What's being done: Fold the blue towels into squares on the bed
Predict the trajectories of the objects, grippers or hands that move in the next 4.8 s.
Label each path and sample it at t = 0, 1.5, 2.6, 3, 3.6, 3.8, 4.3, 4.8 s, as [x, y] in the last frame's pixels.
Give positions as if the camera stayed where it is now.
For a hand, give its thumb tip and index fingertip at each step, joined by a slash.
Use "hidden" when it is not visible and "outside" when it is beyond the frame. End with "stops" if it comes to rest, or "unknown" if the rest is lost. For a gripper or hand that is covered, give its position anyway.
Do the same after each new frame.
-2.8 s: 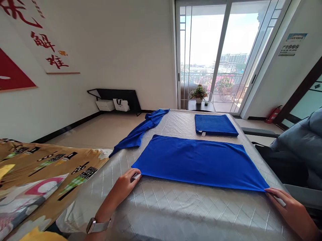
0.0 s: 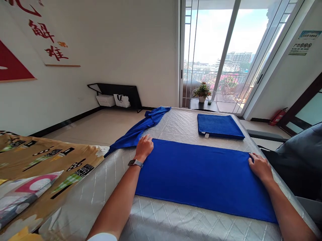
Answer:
right hand: [249, 158]/[248, 153] [211, 157]/[211, 149] [186, 156]/[186, 148] [211, 158]/[211, 149] [241, 158]/[243, 152] [242, 159]/[243, 152] [213, 153]/[212, 146] [195, 156]/[195, 148]

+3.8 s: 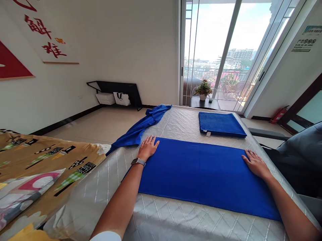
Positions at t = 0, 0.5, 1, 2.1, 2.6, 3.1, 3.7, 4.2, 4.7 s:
right hand: [244, 157]/[246, 150] [215, 151]/[215, 145] [197, 154]/[197, 146] [245, 156]/[246, 150] [245, 155]/[247, 150] [229, 154]/[226, 148] [202, 154]/[202, 146] [243, 155]/[244, 150] [218, 155]/[219, 147]

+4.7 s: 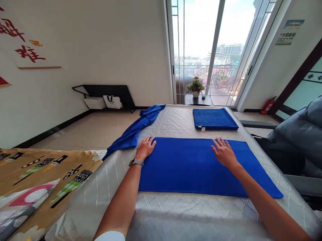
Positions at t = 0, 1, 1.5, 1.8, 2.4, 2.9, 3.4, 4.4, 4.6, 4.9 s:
right hand: [212, 147]/[213, 140] [249, 160]/[251, 153] [189, 166]/[191, 153] [196, 170]/[198, 157] [257, 179]/[256, 167] [203, 167]/[203, 153] [211, 170]/[213, 157] [194, 150]/[194, 142] [204, 149]/[204, 141] [236, 147]/[237, 141]

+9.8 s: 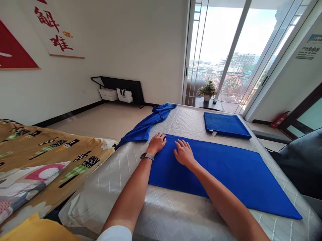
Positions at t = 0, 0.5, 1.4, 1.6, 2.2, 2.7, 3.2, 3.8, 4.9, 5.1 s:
right hand: [176, 149]/[176, 142] [207, 150]/[208, 143] [250, 155]/[250, 150] [250, 155]/[250, 150] [199, 152]/[200, 144] [248, 156]/[250, 151] [251, 156]/[254, 152] [216, 156]/[215, 146] [248, 163]/[251, 156] [216, 164]/[217, 153]

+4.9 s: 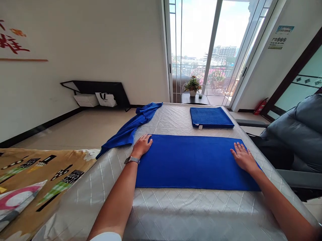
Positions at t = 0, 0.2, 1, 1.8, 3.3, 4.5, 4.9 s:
left hand: [151, 139]/[152, 135] [152, 139]/[151, 135] [151, 139]/[151, 135] [151, 139]/[151, 135] [151, 139]/[151, 135] [153, 139]/[151, 134] [220, 164]/[219, 161]
right hand: [230, 150]/[233, 144] [201, 157]/[202, 146] [247, 160]/[248, 153] [197, 179]/[198, 161] [181, 159]/[184, 148] [240, 141]/[238, 137] [244, 139]/[239, 138]

